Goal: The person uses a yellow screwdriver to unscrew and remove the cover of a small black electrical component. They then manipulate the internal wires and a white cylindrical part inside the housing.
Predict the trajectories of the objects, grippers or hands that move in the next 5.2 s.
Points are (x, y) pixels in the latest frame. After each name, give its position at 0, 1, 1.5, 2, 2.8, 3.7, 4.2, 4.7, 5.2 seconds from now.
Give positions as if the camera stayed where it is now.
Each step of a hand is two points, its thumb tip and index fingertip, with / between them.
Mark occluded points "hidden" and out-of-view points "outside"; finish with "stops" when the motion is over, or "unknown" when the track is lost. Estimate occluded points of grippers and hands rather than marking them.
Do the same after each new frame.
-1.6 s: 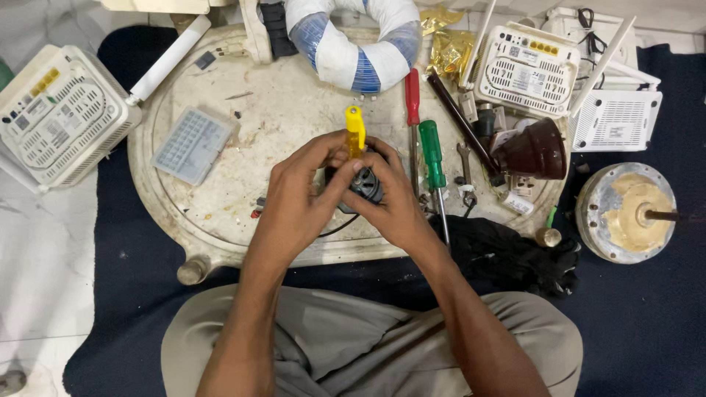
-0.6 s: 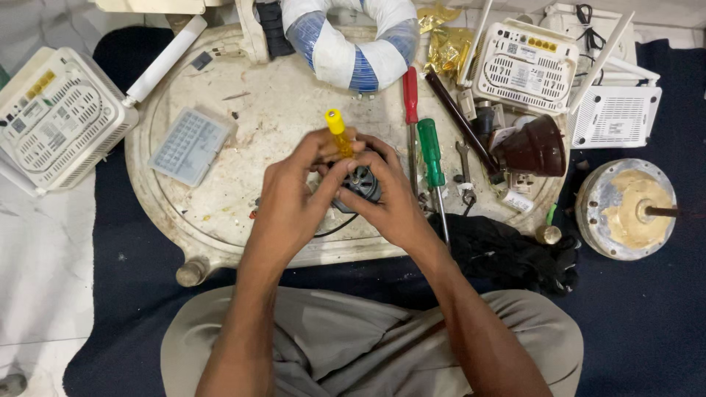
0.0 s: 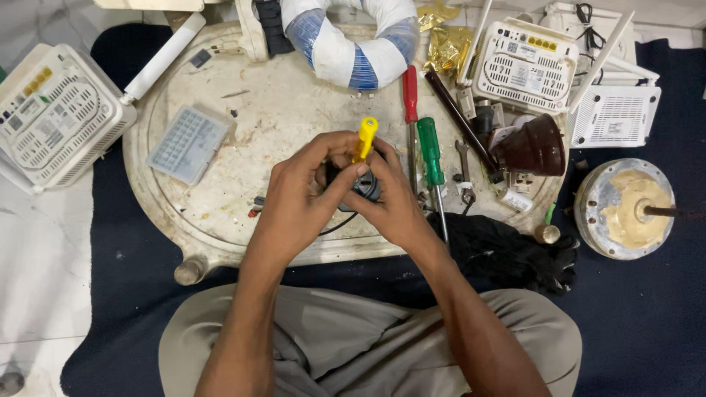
yellow screwdriver: (364, 142) (358, 135) (354, 141) (352, 144) (346, 139) (346, 135) (343, 141) stops
left hand: (360, 173)/(354, 141) (358, 163)/(350, 133) (360, 166)/(342, 130) (360, 167)/(343, 132) (355, 165)/(344, 135) (351, 161)/(350, 136) (354, 165)/(347, 138) stops
right hand: (343, 197)/(352, 150) (344, 196)/(350, 162) (343, 197)/(348, 157) (343, 196)/(349, 156) (343, 195)/(351, 164) stops

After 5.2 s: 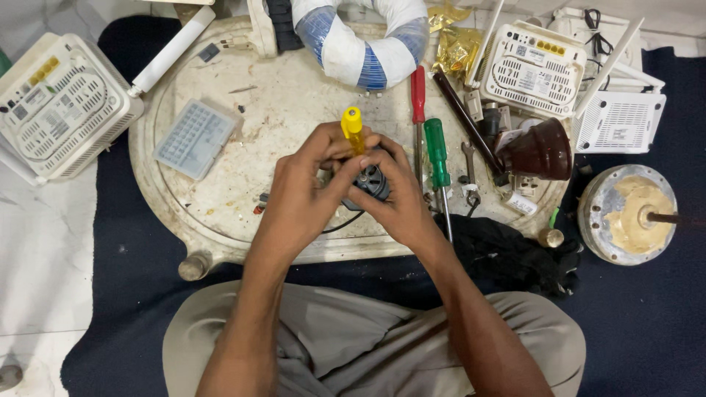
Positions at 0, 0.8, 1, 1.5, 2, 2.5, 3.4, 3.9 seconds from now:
yellow screwdriver: (355, 136) (359, 134) (346, 133) (365, 135) (358, 140) (339, 150) (359, 134) (359, 132)
left hand: (365, 162)/(356, 131) (370, 159)/(352, 133) (360, 163)/(356, 130) (366, 163)/(357, 131) (368, 164)/(353, 132) (368, 160)/(353, 132) (369, 157)/(356, 121) (368, 154)/(346, 119)

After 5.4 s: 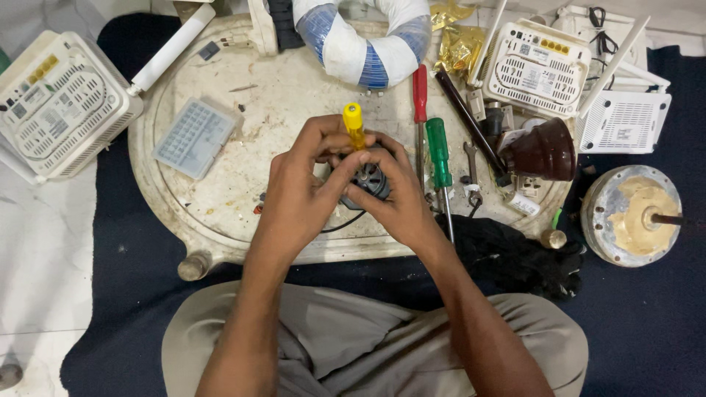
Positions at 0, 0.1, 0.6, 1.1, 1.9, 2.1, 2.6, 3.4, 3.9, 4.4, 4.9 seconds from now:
yellow screwdriver: (356, 131) (354, 131) (366, 132) (348, 147) (354, 131) (354, 135) (362, 134) (359, 150) (365, 138) (379, 141) (373, 149)
left hand: (363, 153)/(352, 120) (363, 157)/(353, 128) (371, 161)/(355, 126) (371, 164)/(355, 120) (361, 158)/(355, 125) (369, 160)/(353, 136) (370, 158)/(353, 128) (377, 167)/(375, 135) (374, 162)/(360, 133) (379, 161)/(365, 134) (377, 164)/(365, 139)

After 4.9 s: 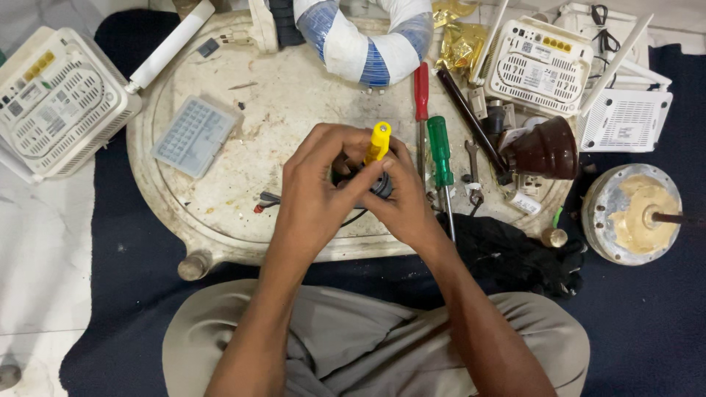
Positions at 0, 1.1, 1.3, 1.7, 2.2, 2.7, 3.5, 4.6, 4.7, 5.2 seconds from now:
yellow screwdriver: (377, 147) (368, 137) (367, 140) (364, 131) (360, 130) (370, 133) (348, 128) (361, 131) stops
left hand: (381, 162)/(369, 135) (382, 163)/(370, 136) (380, 160)/(375, 136) (373, 164)/(366, 137) (370, 159)/(365, 134) (374, 165)/(366, 135) (360, 152)/(358, 128) (374, 160)/(359, 133) stops

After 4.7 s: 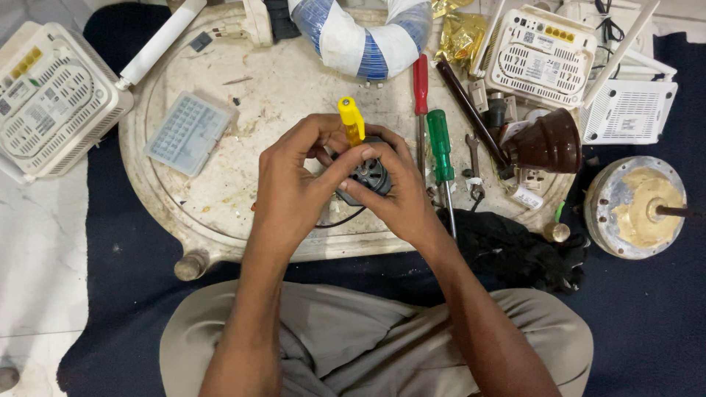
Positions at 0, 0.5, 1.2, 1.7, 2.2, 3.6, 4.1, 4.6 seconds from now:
yellow screwdriver: (353, 125) (355, 125) (346, 124) (343, 128) (332, 129) (351, 124) (352, 125) (350, 129)
left hand: (366, 155)/(349, 128) (364, 152)/(352, 124) (364, 153)/(341, 113) (364, 153)/(349, 107) (350, 146)/(337, 102) (363, 157)/(341, 120) (367, 155)/(343, 117) (368, 155)/(355, 119)

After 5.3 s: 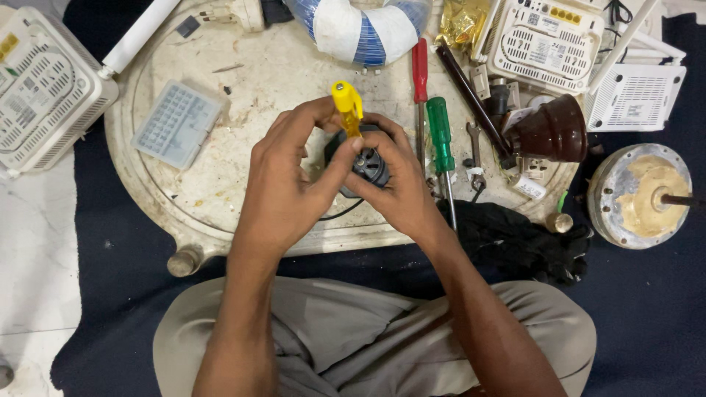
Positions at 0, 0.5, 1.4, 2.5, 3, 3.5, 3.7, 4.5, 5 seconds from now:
yellow screwdriver: (349, 114) (351, 114) (342, 116) (337, 111) (346, 125) (329, 131) (320, 150) (345, 116) (355, 113)
left hand: (358, 143)/(341, 103) (368, 144)/(347, 101) (362, 143)/(339, 102) (349, 137)/(336, 99) (370, 143)/(351, 100) (363, 142)/(354, 114) (359, 141)/(350, 110) (364, 138)/(350, 104) (361, 139)/(345, 99)
right hand: (344, 178)/(352, 143) (344, 178)/(347, 145) (343, 177)/(349, 139) (361, 167)/(363, 149) stops

